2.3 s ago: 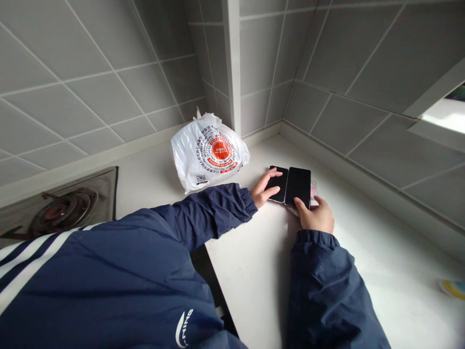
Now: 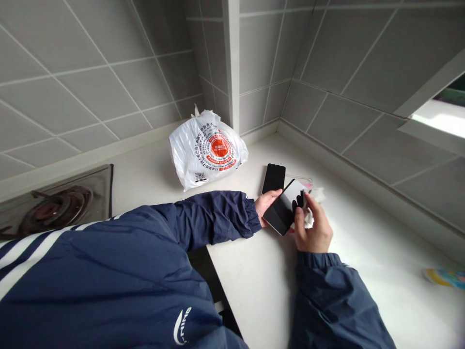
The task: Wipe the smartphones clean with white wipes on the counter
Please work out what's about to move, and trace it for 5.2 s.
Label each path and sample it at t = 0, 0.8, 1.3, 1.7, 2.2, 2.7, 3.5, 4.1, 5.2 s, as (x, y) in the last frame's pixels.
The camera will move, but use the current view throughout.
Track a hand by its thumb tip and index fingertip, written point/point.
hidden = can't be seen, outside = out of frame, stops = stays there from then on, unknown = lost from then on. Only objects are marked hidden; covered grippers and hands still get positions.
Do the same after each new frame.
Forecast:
black smartphone: (286, 207) (278, 198) (274, 195) (272, 193) (272, 194) (272, 194) (280, 201) (279, 202) (274, 196)
white wipe: (312, 207) (290, 194) (277, 192) (278, 195) (276, 194) (276, 192) (277, 188) (285, 193) (273, 202)
left hand: (282, 190)/(301, 199) (275, 190)/(286, 185) unknown
right hand: (301, 210)/(309, 195) (286, 207)/(286, 194) (268, 213)/(271, 191) (275, 207)/(286, 193) (270, 207)/(273, 198) (262, 212)/(265, 196) (265, 211)/(266, 192) (276, 209)/(274, 197) (264, 213)/(263, 212)

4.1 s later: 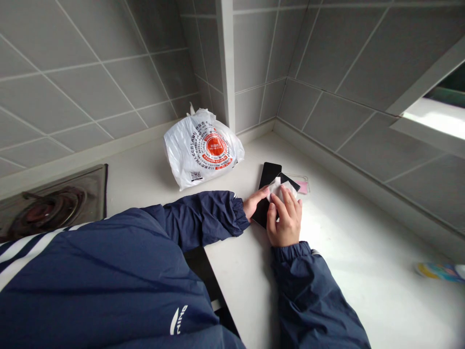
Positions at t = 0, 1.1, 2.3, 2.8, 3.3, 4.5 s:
white wipe: (281, 191) (269, 200) (288, 188) (287, 189) (269, 194) (275, 190)
left hand: (270, 188)/(283, 190) (267, 189)/(273, 183) (269, 191)/(286, 192) (268, 186)/(284, 190) (258, 180)/(276, 183) (264, 182)/(282, 188)
right hand: (272, 207)/(270, 196) (260, 211)/(260, 210) (265, 205)/(272, 193) (266, 206)/(272, 189) (258, 211)/(257, 207) (265, 205)/(262, 200)

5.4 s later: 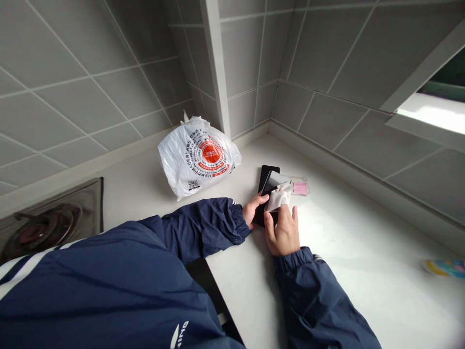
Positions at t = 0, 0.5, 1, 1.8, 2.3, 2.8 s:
black smartphone: (271, 198) (269, 199) (273, 202) (273, 206) (273, 208) hidden
white wipe: (279, 198) (267, 202) (274, 199) (280, 196) (285, 197) (280, 197)
left hand: (269, 195)/(280, 191) (260, 188)/(287, 203) (262, 187)/(291, 198) (268, 193)/(289, 197) (272, 197)/(285, 192) unknown
right hand: (266, 214)/(271, 200) (254, 223)/(253, 211) (261, 217)/(261, 204) (271, 215)/(267, 211) (271, 213)/(277, 195) (267, 215)/(268, 196)

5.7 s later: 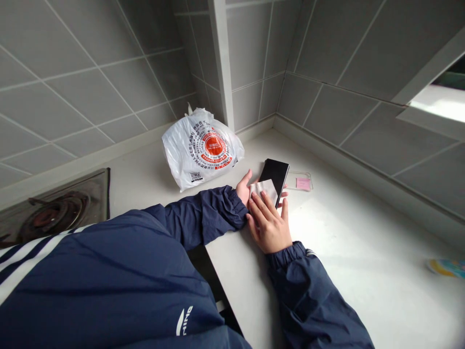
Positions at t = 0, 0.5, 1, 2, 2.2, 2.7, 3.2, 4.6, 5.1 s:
black smartphone: (270, 185) (274, 191) (277, 193) (273, 199) (274, 200) (274, 194) (272, 202) (273, 206) (272, 196)
white wipe: (263, 193) (268, 192) (270, 192) (294, 188) (287, 188) (268, 192) (294, 189) (295, 191) (277, 191)
left hand: (252, 170)/(286, 184) (255, 173)/(288, 191) (260, 177)/(289, 188) (269, 180)/(293, 183) (267, 181)/(290, 184) (258, 175)/(285, 189) (270, 183)/(292, 189) (272, 190)/(292, 192) (263, 181)/(281, 181)
right hand: (249, 215)/(247, 200) (253, 214)/(254, 194) (255, 211)/(257, 190) (277, 201)/(293, 183) (266, 205)/(278, 184) (258, 209)/(254, 200) (273, 204)/(288, 184) (279, 202)/(294, 184) (264, 209)/(261, 198)

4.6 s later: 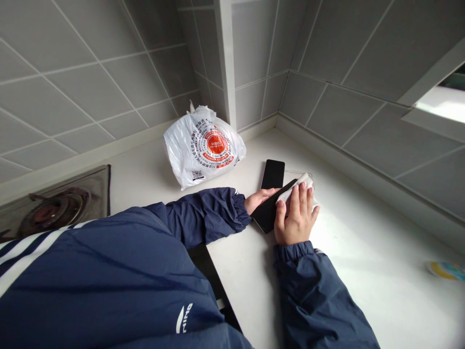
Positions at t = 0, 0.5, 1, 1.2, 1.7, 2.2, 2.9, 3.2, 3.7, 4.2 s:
black smartphone: (275, 206) (274, 196) (270, 192) (263, 193) (253, 187) (256, 187) (256, 188) (255, 188) (260, 188) (261, 196)
white wipe: (297, 191) (279, 191) (278, 189) (272, 189) (262, 186) (265, 188) (256, 190) (260, 190) (261, 190) (276, 190)
left hand: (275, 190)/(294, 192) (265, 181)/(283, 181) (260, 180)/(277, 178) (253, 181)/(270, 181) (245, 177)/(265, 181) (248, 178)/(264, 180) (245, 175)/(270, 182) (244, 174)/(266, 180) (252, 184)/(270, 184) (258, 190)/(275, 190)
right hand: (281, 203)/(296, 184) (265, 209)/(263, 198) (262, 208)/(266, 189) (259, 210)/(261, 191) (247, 206)/(249, 190) (252, 204)/(254, 190) (246, 210)/(243, 200) (247, 207)/(245, 195) (246, 207)/(248, 188) (263, 201)/(278, 181)

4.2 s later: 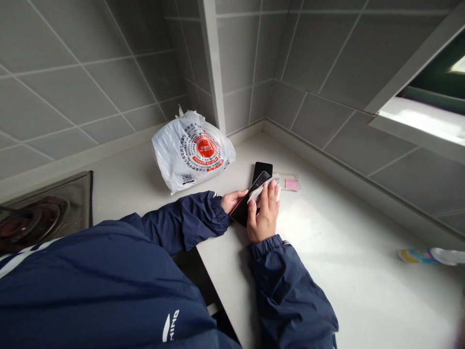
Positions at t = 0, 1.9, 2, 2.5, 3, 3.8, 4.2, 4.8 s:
right hand: (252, 201)/(266, 183) (247, 206)/(247, 189) (250, 205)/(249, 189) (260, 202)/(267, 185) (255, 203)/(256, 187) (261, 202)/(264, 185) (253, 206)/(248, 194) (252, 207)/(246, 200)

